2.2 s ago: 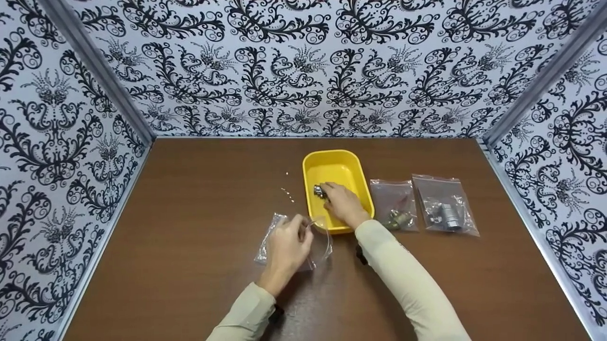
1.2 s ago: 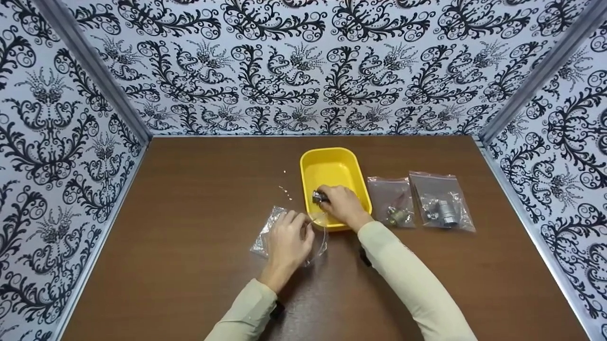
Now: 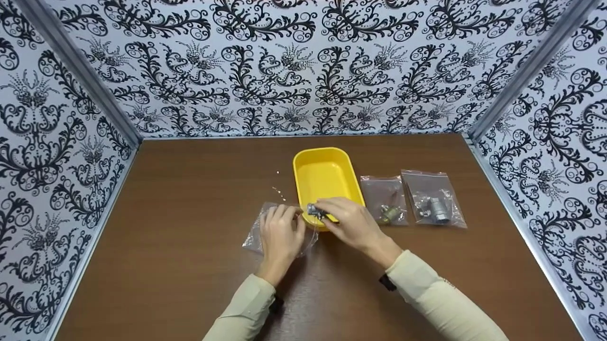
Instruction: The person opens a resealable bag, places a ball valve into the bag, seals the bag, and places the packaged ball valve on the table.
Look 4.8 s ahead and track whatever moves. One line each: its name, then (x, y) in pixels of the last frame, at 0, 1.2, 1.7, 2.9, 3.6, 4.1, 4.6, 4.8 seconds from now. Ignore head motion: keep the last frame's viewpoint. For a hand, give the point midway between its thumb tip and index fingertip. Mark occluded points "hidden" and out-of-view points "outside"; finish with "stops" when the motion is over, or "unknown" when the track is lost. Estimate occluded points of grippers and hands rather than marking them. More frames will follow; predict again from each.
clear resealable plastic bag: (280, 232) (281, 233) (277, 235) (293, 245) (293, 245) (308, 251) (316, 242) (318, 241)
metal ball valve with blue handle: (316, 211) hidden hidden hidden (292, 265) (304, 261) stops
left hand: (301, 217) (309, 222) (309, 226) (296, 213) (284, 207) (304, 206) (296, 211) (298, 214)
right hand: (319, 215) (305, 245) (304, 247) (304, 252) (306, 234) (321, 234) (346, 228) (351, 220)

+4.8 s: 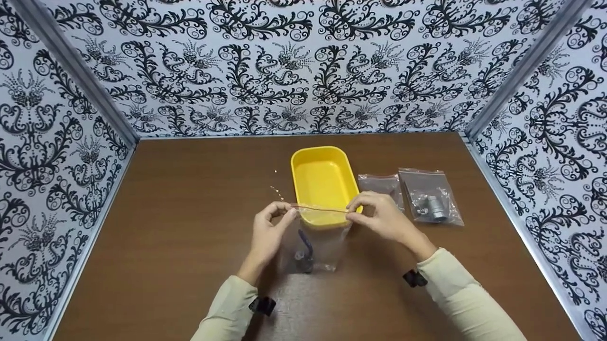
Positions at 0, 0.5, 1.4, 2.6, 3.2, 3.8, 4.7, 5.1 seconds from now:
metal ball valve with blue handle: (304, 259) (318, 257) (310, 241) stops
left hand: (296, 213) (308, 216) (313, 215) stops
right hand: (348, 218) (315, 216) stops

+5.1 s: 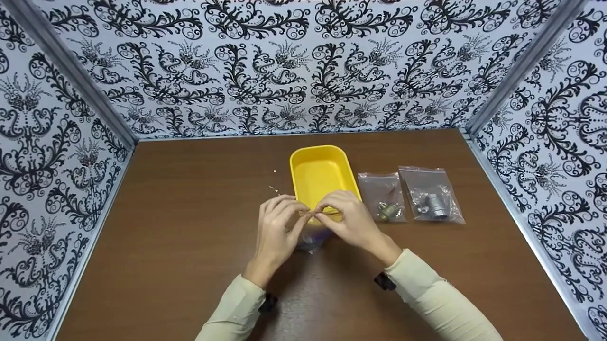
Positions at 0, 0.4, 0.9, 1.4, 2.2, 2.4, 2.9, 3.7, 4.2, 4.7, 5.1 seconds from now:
right hand: (316, 216) (315, 217) (323, 216) (319, 217) (322, 217) (322, 217) (325, 217) (324, 219) (328, 217) stops

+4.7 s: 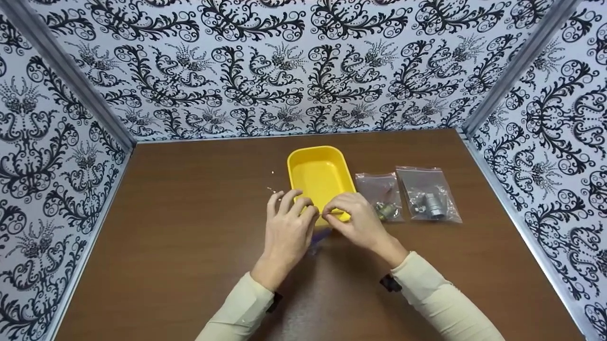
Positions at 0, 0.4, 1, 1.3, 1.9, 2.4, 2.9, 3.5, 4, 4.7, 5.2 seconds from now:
clear resealable plastic bag: (317, 234) (317, 233) (317, 232) (317, 232) (318, 235) (313, 234) (307, 231) (300, 228) stops
left hand: (318, 215) (317, 214) (317, 214) (315, 213) (324, 213) (318, 214) (307, 214) (291, 208) (279, 204) (271, 203) (274, 205)
right hand: (325, 218) (328, 216) (333, 214) (334, 215) (327, 217) (324, 217) (321, 217) (320, 215) (321, 214) (324, 210) (317, 228)

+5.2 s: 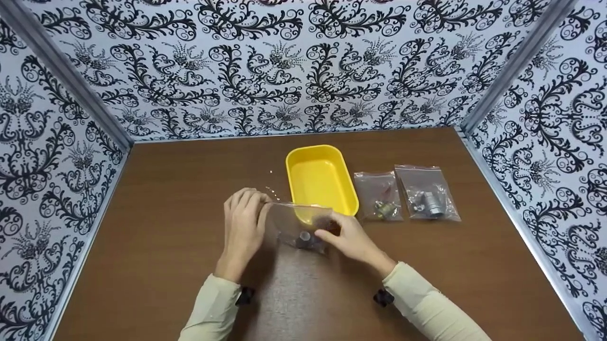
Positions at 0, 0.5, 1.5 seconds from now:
clear resealable plastic bag: (299, 225) (299, 227) (367, 260)
metal ball valve with blue handle: (305, 239) (305, 239) (384, 282)
left hand: (272, 205) (272, 207) (257, 212)
right hand: (316, 228) (318, 232) (384, 252)

